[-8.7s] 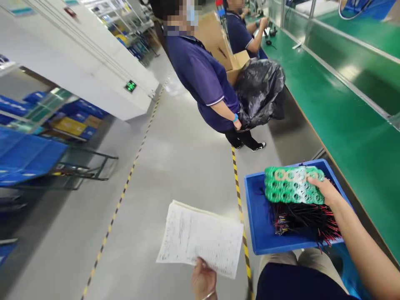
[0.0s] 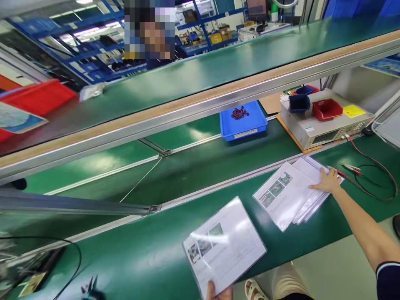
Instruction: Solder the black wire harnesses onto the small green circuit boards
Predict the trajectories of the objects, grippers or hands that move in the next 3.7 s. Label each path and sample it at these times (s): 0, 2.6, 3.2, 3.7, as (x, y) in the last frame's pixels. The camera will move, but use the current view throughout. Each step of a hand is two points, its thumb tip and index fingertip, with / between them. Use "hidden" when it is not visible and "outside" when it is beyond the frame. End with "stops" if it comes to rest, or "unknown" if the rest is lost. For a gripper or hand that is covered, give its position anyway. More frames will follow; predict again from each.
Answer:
stack of laminated instruction sheets: (312, 187) (236, 237) (216, 255) hidden
right hand: (310, 185)/(322, 169) (269, 222)/(271, 218) (255, 237)/(258, 231) unknown

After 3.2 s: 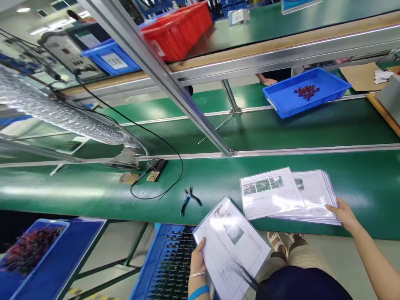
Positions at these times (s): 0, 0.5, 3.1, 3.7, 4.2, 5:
laminated instruction sheet with photos: (231, 247) (231, 213) (246, 201) stops
laminated instruction sheet with photos: (271, 193) (271, 193) (271, 193) (271, 193) (271, 193) (300, 195)
stack of laminated instruction sheets: (310, 197) hidden (290, 172) (298, 175) (290, 175) (257, 162)
left hand: (208, 238)/(208, 232) (220, 202)/(215, 199) (279, 185)/(268, 175) (289, 207)/(280, 188) (277, 201)/(276, 198) (264, 182)/(263, 192)

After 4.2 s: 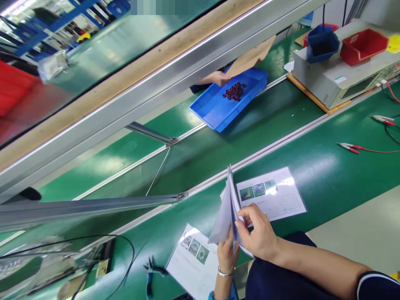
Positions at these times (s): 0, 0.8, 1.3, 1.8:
laminated instruction sheet with photos: (271, 196) (268, 197) (321, 167) (302, 148)
stack of laminated instruction sheets: (229, 212) (195, 211) (251, 200) (257, 199)
left hand: (232, 239)/(234, 232) (207, 233)/(214, 240) (253, 224)/(258, 220) (262, 225)/(267, 220)
right hand: (241, 222)/(238, 217) (286, 199)/(296, 185) (341, 177)/(349, 172) (327, 168)/(322, 163)

